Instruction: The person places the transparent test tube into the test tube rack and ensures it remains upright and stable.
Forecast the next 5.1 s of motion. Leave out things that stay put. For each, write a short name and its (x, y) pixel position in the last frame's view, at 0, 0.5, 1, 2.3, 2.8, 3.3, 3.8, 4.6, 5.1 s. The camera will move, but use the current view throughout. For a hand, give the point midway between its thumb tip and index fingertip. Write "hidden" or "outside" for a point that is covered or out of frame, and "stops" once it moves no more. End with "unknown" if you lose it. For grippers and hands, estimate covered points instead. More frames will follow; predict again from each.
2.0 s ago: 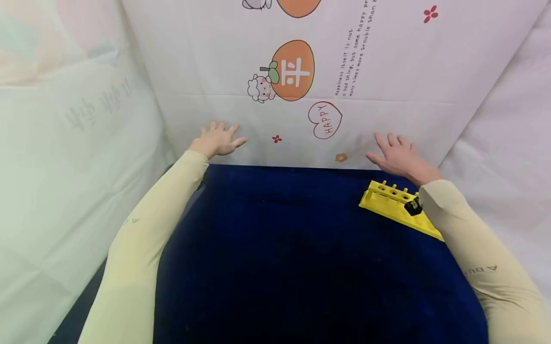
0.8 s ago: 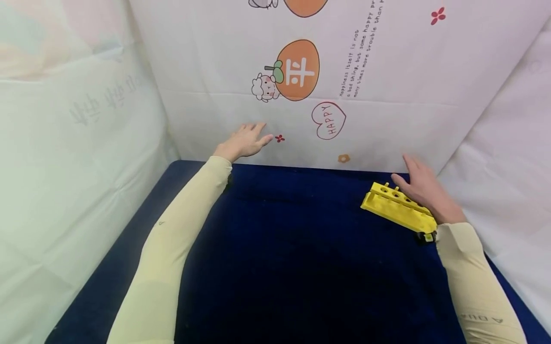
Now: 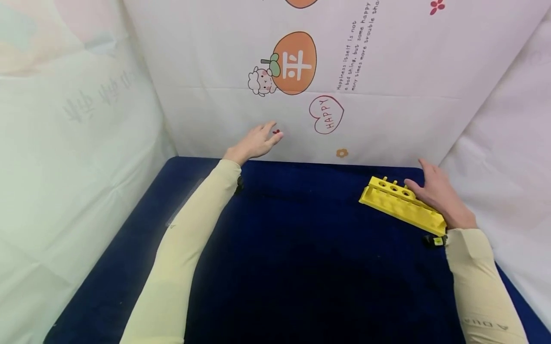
right hand: (418, 168) (429, 178) (433, 187) (444, 197) (444, 197) (441, 197) (445, 200) stops

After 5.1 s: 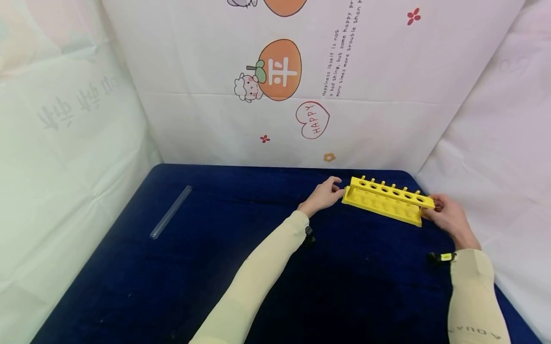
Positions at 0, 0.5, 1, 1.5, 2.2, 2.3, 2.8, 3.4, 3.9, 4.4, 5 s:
yellow test tube rack: (387, 200) (386, 200) (385, 202) (384, 203) (383, 202) (382, 202) (380, 202) (376, 203) (374, 202) (369, 200) (366, 200)
right hand: (429, 204) (428, 204) (426, 204) (424, 203) (423, 203) (423, 202) (421, 202) (416, 201) (413, 200) (409, 199) (406, 198)

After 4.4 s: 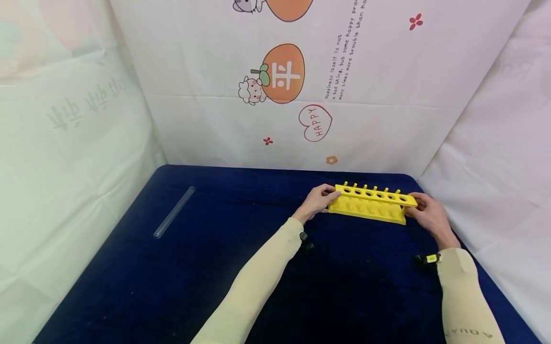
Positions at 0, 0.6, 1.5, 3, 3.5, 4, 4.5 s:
yellow test tube rack: (371, 203) (368, 203) (361, 202) (349, 200) (345, 199) (340, 198) (338, 198)
left hand: (345, 191) (342, 191) (335, 190) (323, 189) (319, 189) (315, 188) (312, 188)
right hand: (411, 201) (408, 200) (401, 198) (390, 198) (386, 197) (381, 195) (378, 194)

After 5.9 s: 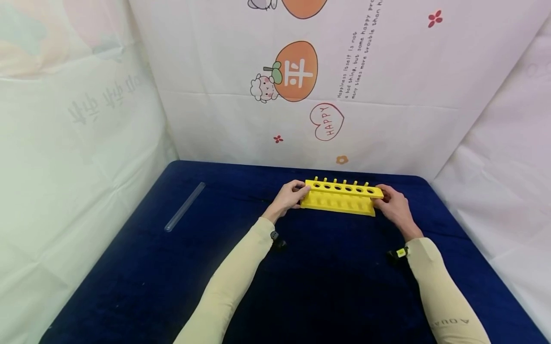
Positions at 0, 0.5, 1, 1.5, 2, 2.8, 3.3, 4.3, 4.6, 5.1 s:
yellow test tube rack: (340, 197) (336, 196) (332, 196) (328, 196) (325, 196) (320, 196) (317, 195) (311, 196) (309, 195) (305, 194)
left hand: (315, 187) (310, 186) (306, 186) (302, 186) (299, 186) (293, 186) (290, 185) (284, 186) (282, 185) (278, 185)
right hand: (380, 193) (375, 192) (372, 191) (368, 191) (365, 192) (359, 191) (356, 190) (349, 191) (347, 191) (342, 190)

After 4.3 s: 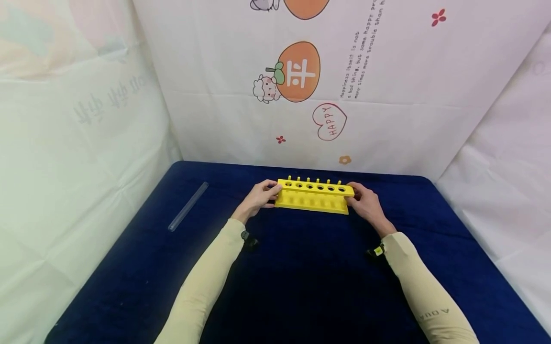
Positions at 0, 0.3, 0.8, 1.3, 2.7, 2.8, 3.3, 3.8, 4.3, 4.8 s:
yellow test tube rack: (313, 196) (311, 195) (307, 194) (304, 194) (298, 195) stops
left hand: (286, 186) (285, 186) (280, 185) (277, 186) (271, 186) (270, 186) (270, 186) (269, 186) (267, 186) (257, 184)
right hand: (352, 191) (350, 191) (345, 190) (343, 190) (336, 190) stops

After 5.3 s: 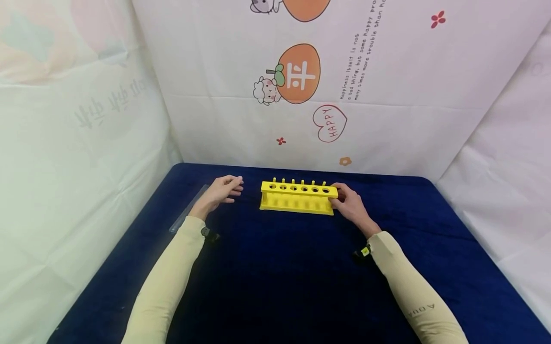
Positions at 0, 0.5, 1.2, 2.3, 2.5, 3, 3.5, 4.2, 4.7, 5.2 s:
left hand: (247, 180) (236, 180) (222, 181) (210, 189) (207, 191) (206, 192) (204, 196) (207, 201) stops

